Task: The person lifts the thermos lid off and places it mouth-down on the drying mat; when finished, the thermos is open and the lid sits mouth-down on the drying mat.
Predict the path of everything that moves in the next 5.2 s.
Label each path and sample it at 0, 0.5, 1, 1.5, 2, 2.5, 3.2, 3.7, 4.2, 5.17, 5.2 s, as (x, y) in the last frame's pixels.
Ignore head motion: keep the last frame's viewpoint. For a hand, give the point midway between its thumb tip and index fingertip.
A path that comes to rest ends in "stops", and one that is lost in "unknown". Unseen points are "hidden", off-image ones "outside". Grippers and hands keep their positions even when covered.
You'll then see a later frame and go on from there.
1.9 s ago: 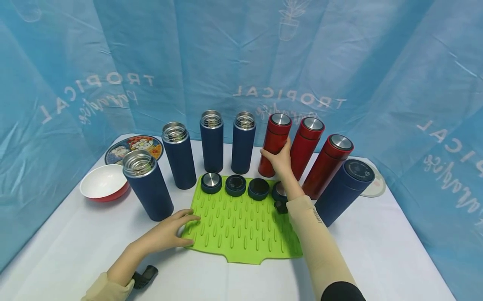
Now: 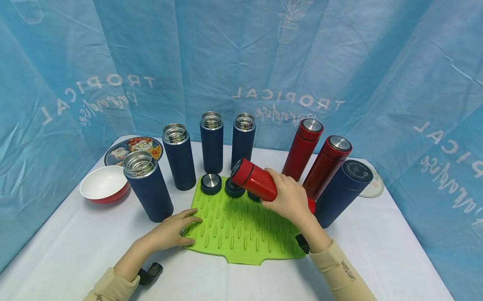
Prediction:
red thermos body: (276, 191) (276, 198) (273, 199) (271, 200) (269, 199) stops
red steel-topped thermos lid: (241, 172) (234, 187) (229, 190) (226, 193) (224, 193) (223, 194) (221, 195) (222, 195) (222, 195) (216, 190) (215, 190)
right hand: (258, 184) (254, 194) (251, 197) (248, 198) stops

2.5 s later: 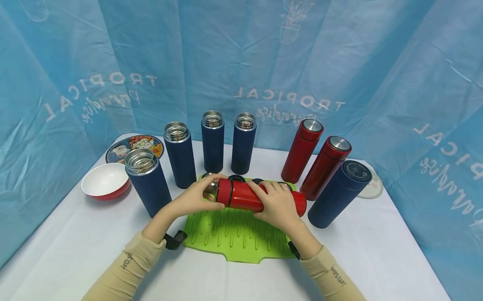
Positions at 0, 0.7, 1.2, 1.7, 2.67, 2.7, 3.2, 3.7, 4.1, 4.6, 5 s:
red thermos body: (267, 199) (267, 200) (266, 200) (267, 199) (267, 197) (266, 197) (270, 182) (282, 163) (280, 148) (271, 147) (271, 150)
red steel-topped thermos lid: (223, 192) (221, 193) (222, 193) (222, 194) (216, 188) (216, 189) (203, 193) (202, 205) (201, 208) stops
left hand: (222, 190) (220, 191) (221, 192) (220, 188) (216, 189) (216, 189) (204, 191) (201, 205) stops

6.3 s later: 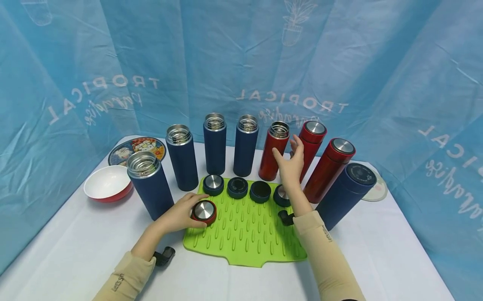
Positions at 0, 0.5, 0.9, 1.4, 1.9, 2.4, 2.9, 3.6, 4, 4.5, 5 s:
red thermos body: (306, 156) (306, 156) (306, 156) (306, 156) (301, 157) (300, 156) (300, 151) (279, 173) (279, 191) (275, 199) (274, 201)
red steel-topped thermos lid: (314, 131) (314, 131) (314, 131) (314, 131) (314, 131) (313, 130) (311, 122) (257, 147) (237, 173) (228, 191) (228, 194)
left hand: (204, 209) (202, 211) (202, 212) (202, 212) (203, 212) (203, 211) (203, 210) (207, 201) (209, 187) (222, 192) (222, 190)
right hand: (280, 141) (294, 143) (300, 144) (302, 146) (300, 149) (299, 149) (297, 142) (268, 164) (256, 183) (249, 195) (249, 196)

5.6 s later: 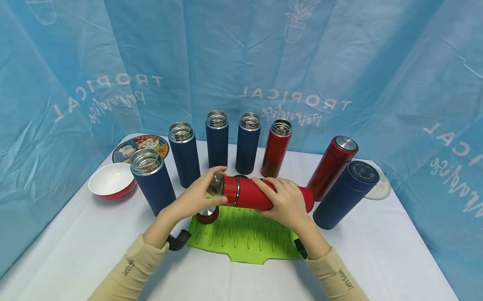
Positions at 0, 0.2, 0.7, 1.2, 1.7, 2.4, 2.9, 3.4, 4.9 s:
red thermos body: (275, 196) (275, 195) (275, 196) (274, 196) (274, 196) (274, 196) (279, 189) (288, 169) (307, 156)
red steel-topped thermos lid: (229, 191) (228, 191) (229, 191) (225, 192) (226, 192) (224, 191) (220, 191) (230, 206) hidden
left hand: (224, 183) (224, 192) (226, 189) (223, 182) (221, 194) (219, 192) (219, 191) (228, 204) unknown
right hand: (249, 194) (250, 194) (251, 194) (250, 194) (251, 194) (253, 194) (263, 185) (282, 166) (304, 147)

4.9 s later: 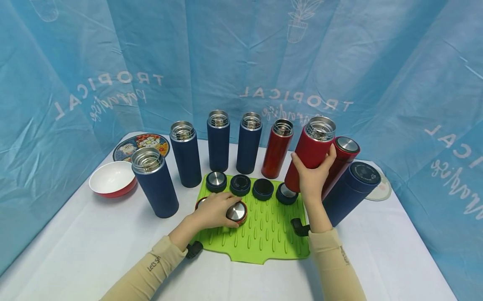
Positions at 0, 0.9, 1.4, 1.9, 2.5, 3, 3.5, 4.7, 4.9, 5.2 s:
red thermos body: (334, 171) (334, 171) (334, 171) (334, 171) (334, 171) (334, 171) (334, 171) (323, 163) (319, 161) (302, 165)
red steel-topped thermos lid: (346, 148) (346, 148) (346, 148) (346, 148) (346, 148) (346, 148) (346, 148) (337, 139) (331, 136) (303, 137)
right hand: (305, 147) (301, 142) (301, 142) (300, 145) (300, 146) (300, 150) (323, 147) (323, 149) (317, 147) (295, 151)

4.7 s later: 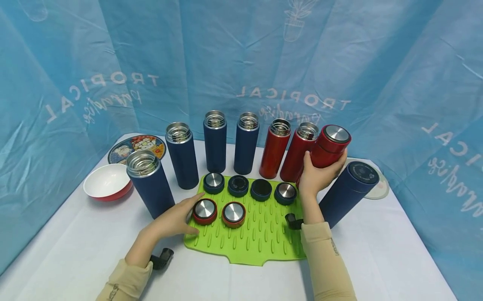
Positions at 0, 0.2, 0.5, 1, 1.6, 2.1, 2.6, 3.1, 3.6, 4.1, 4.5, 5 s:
red thermos body: (321, 163) (317, 162) (300, 166) (271, 191) (275, 194) (275, 196) (275, 196) (275, 197) (276, 198) (275, 198) (281, 186) (306, 169)
red steel-topped thermos lid: (334, 139) (329, 136) (301, 137) (240, 170) (230, 183) (228, 189) (229, 187) (228, 189) (230, 188) (229, 183) (223, 172) (252, 199)
left hand: (198, 211) (201, 203) (208, 186) (230, 172) (232, 172) (228, 191) (227, 187) (226, 174) (226, 191) (228, 178) (223, 168) (253, 198)
right hand: (321, 149) (314, 147) (293, 151) (248, 180) (240, 189) (241, 190) (242, 191) (242, 192) (245, 192) (246, 191) (265, 175) (300, 158)

